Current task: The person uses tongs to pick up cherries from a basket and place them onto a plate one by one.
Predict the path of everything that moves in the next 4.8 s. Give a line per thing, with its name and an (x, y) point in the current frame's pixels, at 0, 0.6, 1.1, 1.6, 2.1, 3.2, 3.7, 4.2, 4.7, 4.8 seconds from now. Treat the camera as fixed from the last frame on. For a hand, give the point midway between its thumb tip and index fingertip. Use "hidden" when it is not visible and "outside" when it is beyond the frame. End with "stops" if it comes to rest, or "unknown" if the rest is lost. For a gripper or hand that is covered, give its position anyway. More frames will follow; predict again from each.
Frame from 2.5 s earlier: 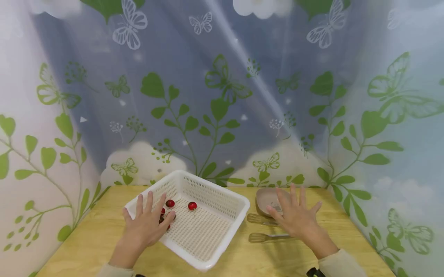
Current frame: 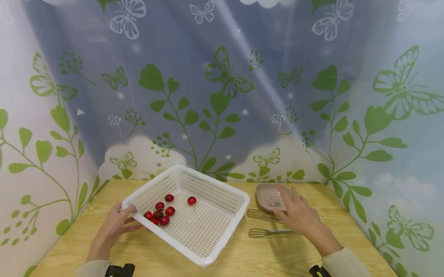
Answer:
metal tongs: (277, 225) (277, 225) (277, 225) (277, 225) (279, 225) (279, 217) (282, 212) (285, 205) (287, 193) (286, 191)
right hand: (273, 195) (272, 195) (279, 201) (283, 216) (281, 221) (276, 214) (277, 208) (282, 200) (286, 191) (285, 189)

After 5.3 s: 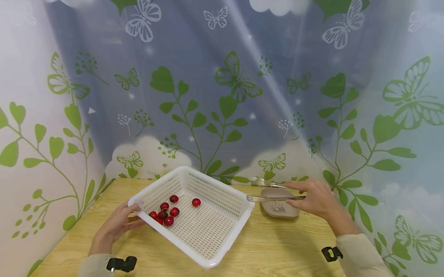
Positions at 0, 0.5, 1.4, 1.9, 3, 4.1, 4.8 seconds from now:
metal tongs: (284, 192) (275, 193) (250, 190) (240, 190) (224, 191) (214, 190) (214, 190)
right hand: (281, 191) (277, 191) (248, 188) (238, 188) (224, 190) (214, 187) (214, 188)

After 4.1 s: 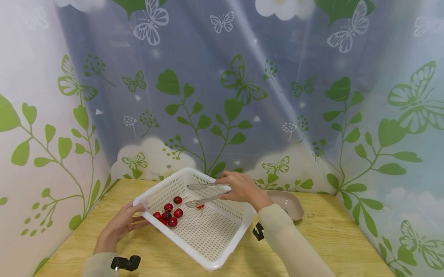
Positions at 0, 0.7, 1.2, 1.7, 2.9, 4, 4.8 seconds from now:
metal tongs: (218, 192) (217, 191) (216, 191) (215, 193) (218, 182) (262, 181) (288, 184)
red cherry: (200, 205) (200, 205) (200, 205) (200, 202) (189, 185) (231, 180) (259, 179)
right hand: (217, 189) (218, 190) (217, 190) (215, 191) (218, 182) (262, 182) (286, 184)

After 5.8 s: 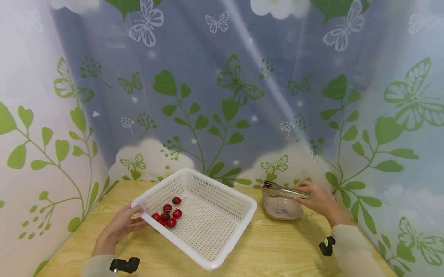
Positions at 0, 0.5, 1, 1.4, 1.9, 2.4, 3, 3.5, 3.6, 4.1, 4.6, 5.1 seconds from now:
metal tongs: (293, 193) (295, 198) (294, 201) (294, 201) (294, 202) (294, 203) (294, 187) (269, 179) (264, 178) (242, 177) (225, 177) (211, 177)
red cherry: (266, 189) (270, 195) (270, 198) (269, 199) stops
right hand: (290, 191) (292, 196) (292, 199) (291, 201) (291, 202) (292, 201) (288, 187) (267, 180) (263, 179) (242, 178) (226, 177) (212, 177)

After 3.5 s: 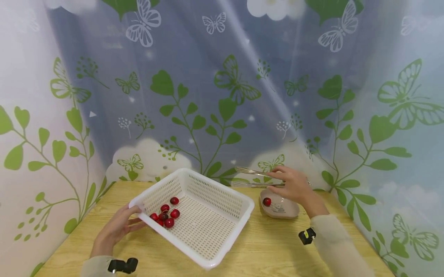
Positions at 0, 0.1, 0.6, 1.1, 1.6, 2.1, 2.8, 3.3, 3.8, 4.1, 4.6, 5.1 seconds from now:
metal tongs: (266, 178) (261, 178) (239, 177) (223, 176) (209, 176) (201, 177) (193, 184) (192, 190) (195, 192) (195, 193) (196, 194) (198, 196)
right hand: (265, 179) (260, 178) (239, 178) (223, 176) (210, 176) (201, 177) (195, 183) (194, 188) (197, 190) (197, 191) stops

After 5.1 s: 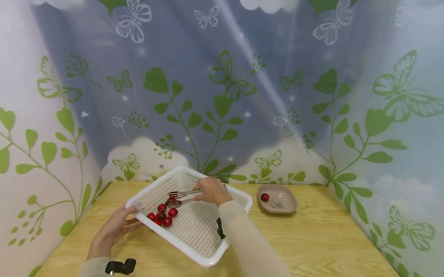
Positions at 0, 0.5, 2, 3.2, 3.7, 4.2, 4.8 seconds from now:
metal tongs: (195, 195) (196, 195) (192, 182) (215, 176) (225, 176) (235, 177) (249, 178)
red cherry: (171, 199) (172, 199) (166, 187) (186, 177) (195, 176) (204, 177) (217, 178)
right hand: (195, 193) (195, 193) (193, 181) (218, 175) (227, 175) (236, 177) (249, 179)

